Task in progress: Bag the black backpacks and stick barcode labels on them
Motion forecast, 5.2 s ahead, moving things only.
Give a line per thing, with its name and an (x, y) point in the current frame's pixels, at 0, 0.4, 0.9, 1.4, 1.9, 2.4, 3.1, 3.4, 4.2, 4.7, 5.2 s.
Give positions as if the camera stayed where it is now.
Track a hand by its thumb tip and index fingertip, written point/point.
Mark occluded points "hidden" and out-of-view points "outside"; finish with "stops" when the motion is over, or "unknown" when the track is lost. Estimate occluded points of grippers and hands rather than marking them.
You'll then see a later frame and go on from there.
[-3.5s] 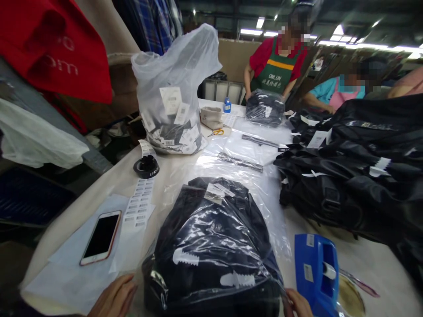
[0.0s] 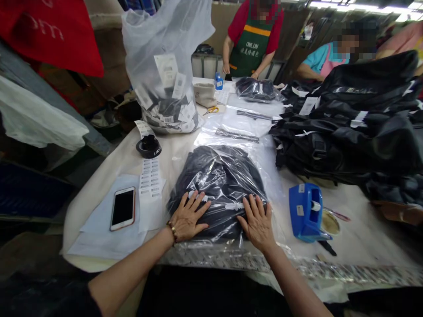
left hand: (208, 223)/(211, 202) (206, 216)/(210, 199) (219, 233)/(229, 219) (222, 237)/(238, 232) (221, 236)/(238, 232) (225, 251)/(230, 239) (226, 238)/(223, 239) (229, 235)/(225, 238) stops
right hand: (239, 214)/(243, 198) (237, 210)/(241, 196) (238, 213)/(242, 198) (244, 264)/(236, 252) (242, 252)/(235, 246) (239, 241)/(238, 244) (262, 242)/(261, 244) (261, 234)/(263, 238) (325, 225)/(322, 228) (329, 230)/(323, 234) (322, 247)/(312, 247)

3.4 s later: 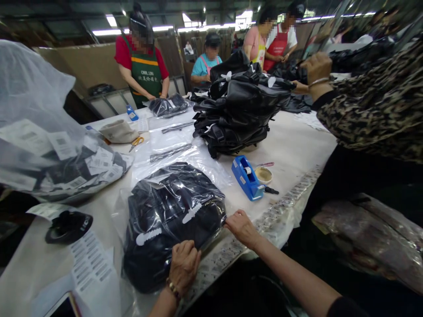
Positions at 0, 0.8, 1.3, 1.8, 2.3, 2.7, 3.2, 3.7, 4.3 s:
left hand: (197, 250)/(197, 255) (196, 248)/(197, 256) (196, 247)/(197, 256) (196, 248)/(197, 256) (197, 250)/(198, 256) (198, 250)/(198, 256) (198, 250)/(198, 256) (198, 251)/(197, 257) (174, 293)/(181, 281)
right hand: (223, 225)/(228, 226) (259, 181)/(260, 184) (260, 183)/(261, 188) (264, 198)/(263, 202) (244, 244)/(244, 247) (220, 234)/(223, 238) (219, 230)/(223, 233) (221, 219)/(227, 218) (209, 251)/(198, 247)

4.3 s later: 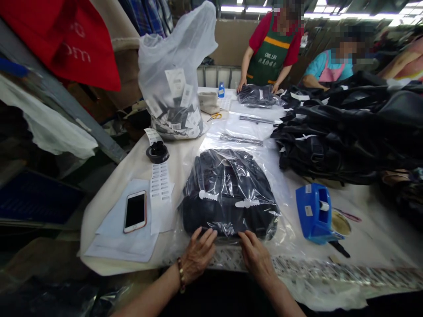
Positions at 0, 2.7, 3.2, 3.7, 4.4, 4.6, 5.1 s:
black backpack in clear plastic bag: (228, 194) (226, 198) (228, 196) (229, 199) (221, 201) (220, 199) (219, 197)
left hand: (211, 250)/(216, 246) (187, 233)/(194, 235) (190, 231)/(191, 235) (192, 232)/(187, 237) (192, 233)/(189, 235) (190, 233)/(190, 235) (188, 238)/(188, 238)
right hand: (248, 244)/(239, 233) (353, 244)/(348, 246) (340, 263)/(343, 267) (225, 266)/(225, 270) (195, 236)/(193, 243) (195, 232)/(194, 239) (194, 230)/(198, 231)

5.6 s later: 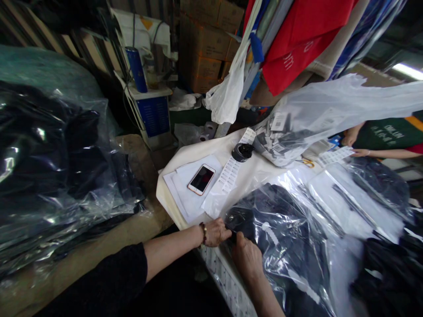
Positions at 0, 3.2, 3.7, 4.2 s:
black backpack in clear plastic bag: (281, 247) (406, 272) (328, 251) (335, 254)
left hand: (222, 238)/(224, 239) (367, 270)/(365, 256) (325, 294)/(322, 283) (329, 248)/(327, 235)

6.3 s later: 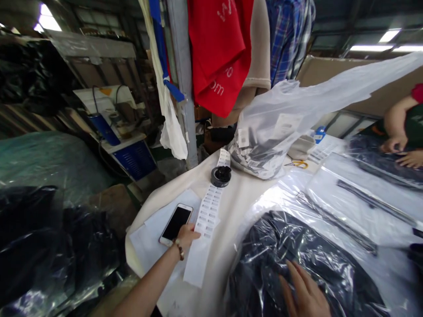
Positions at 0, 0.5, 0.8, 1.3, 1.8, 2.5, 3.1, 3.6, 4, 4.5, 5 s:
black backpack in clear plastic bag: (301, 273) (295, 259) stops
strip of white barcode labels: (209, 214) (210, 208) stops
left hand: (201, 236)/(199, 233) (209, 232)/(214, 226) (211, 232)/(216, 226) (209, 231)/(215, 225) (215, 223)/(218, 220) (215, 222)/(217, 220) (216, 222)/(218, 217) (215, 222)/(218, 218) (213, 221)/(217, 215) stops
right hand: (270, 277)/(270, 258) (214, 237)/(216, 228) (215, 229)/(216, 228) (217, 229)/(216, 228) (215, 234)/(215, 234) (216, 234)/(216, 232) (218, 237)/(216, 231) (215, 235)/(215, 231) (216, 229)/(216, 222) (216, 230)/(215, 226) (215, 226)/(214, 229)

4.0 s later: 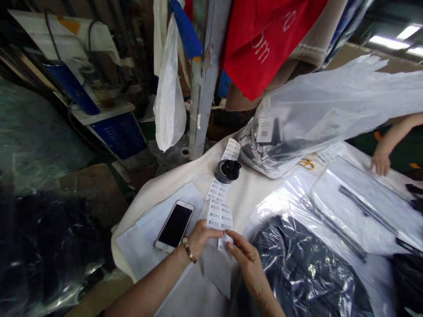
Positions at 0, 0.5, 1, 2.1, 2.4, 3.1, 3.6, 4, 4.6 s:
left hand: (225, 235)/(227, 224) (225, 230)/(227, 224) (223, 233)/(225, 226) (216, 248)/(227, 228) (223, 248)/(228, 230) (223, 248)/(228, 235) (222, 247)/(226, 236) (226, 233)/(226, 227) (224, 232)/(223, 226)
right hand: (229, 246)/(226, 233) (227, 243)/(225, 238) (227, 240)/(224, 241) (231, 247)/(232, 239) (230, 247)/(230, 237) (231, 243)/(229, 241) (229, 249)/(225, 239) (227, 252)/(222, 243) (231, 251)/(226, 242)

